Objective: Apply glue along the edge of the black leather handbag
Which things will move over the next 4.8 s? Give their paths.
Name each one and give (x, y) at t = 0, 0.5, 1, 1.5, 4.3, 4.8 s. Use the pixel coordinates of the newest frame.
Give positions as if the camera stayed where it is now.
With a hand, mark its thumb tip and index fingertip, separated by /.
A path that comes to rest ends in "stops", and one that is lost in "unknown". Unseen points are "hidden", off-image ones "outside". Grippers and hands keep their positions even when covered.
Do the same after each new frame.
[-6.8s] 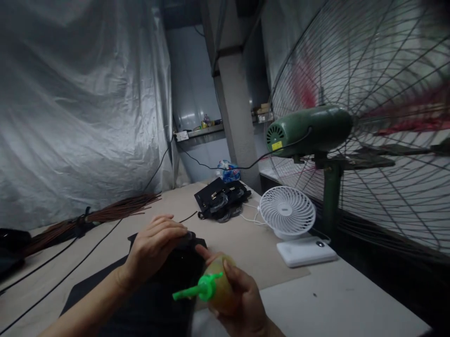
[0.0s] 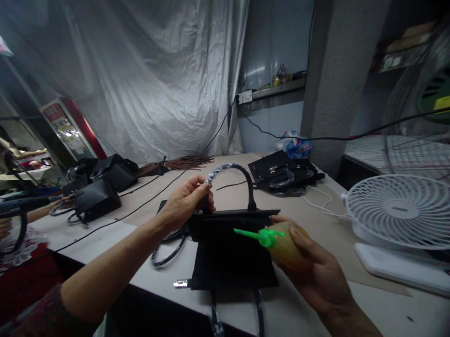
black leather handbag: (232, 251) (236, 256) (235, 264) (237, 257) hidden hidden
glue bottle with green nozzle: (287, 246) (284, 234) (269, 221) (271, 219) hidden hidden
left hand: (216, 184)/(208, 189) (208, 185)/(203, 179) (248, 246)/(240, 222) (238, 235)/(243, 232) unknown
right hand: (291, 229)/(277, 218) (286, 213)/(270, 214) (274, 205)/(262, 208) (275, 202)/(264, 207) unknown

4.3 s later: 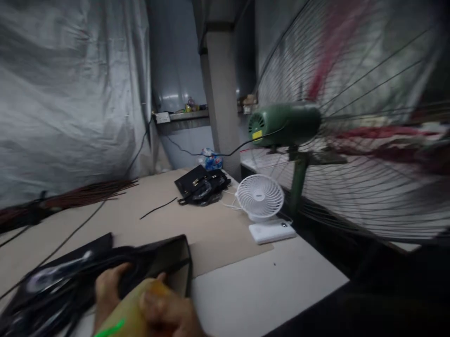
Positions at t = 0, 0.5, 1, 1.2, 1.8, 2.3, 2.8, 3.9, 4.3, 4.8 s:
black leather handbag: hidden hidden (119, 285) (126, 264) (128, 257) (157, 322) outside outside stops
glue bottle with green nozzle: hidden hidden (223, 283) (240, 280) (264, 258) (274, 274) (247, 260) (226, 259) (225, 253) (225, 255)

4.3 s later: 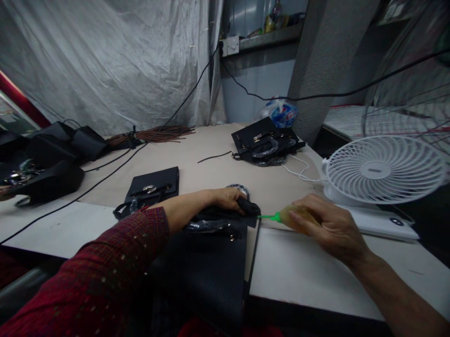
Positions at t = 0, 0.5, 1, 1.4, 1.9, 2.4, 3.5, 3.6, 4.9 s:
glue bottle with green nozzle: (301, 219) (301, 220) (301, 221) (302, 227) (303, 223) (299, 221) (301, 231) (301, 227) (301, 231)
right hand: (291, 213)/(291, 216) (288, 214)/(292, 221) (291, 214)/(292, 218) (289, 222)/(291, 226) (295, 218)/(297, 222) (285, 218)/(288, 222) (292, 226)/(293, 231) stops

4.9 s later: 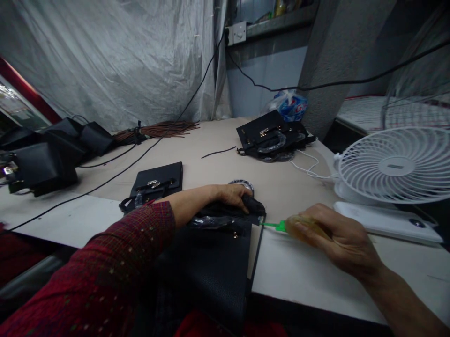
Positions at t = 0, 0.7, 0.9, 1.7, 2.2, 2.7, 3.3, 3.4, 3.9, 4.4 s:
black leather handbag: (210, 264) (210, 263) (210, 262) (211, 261) (211, 261) (208, 261) (208, 260) (207, 260) (205, 258) (204, 257)
glue bottle with green nozzle: (308, 229) (308, 223) (308, 222) (308, 258) (308, 262) (307, 272) (309, 294) (306, 298) (309, 303) (305, 297)
right hand: (296, 224)/(297, 228) (297, 219)/(297, 221) (298, 218)/(298, 220) (294, 247)/(293, 250) (298, 256)/(295, 259) (299, 273)/(291, 268) (303, 295)/(293, 283) (303, 299)/(291, 287) (293, 289)/(303, 310) (295, 282)/(298, 298)

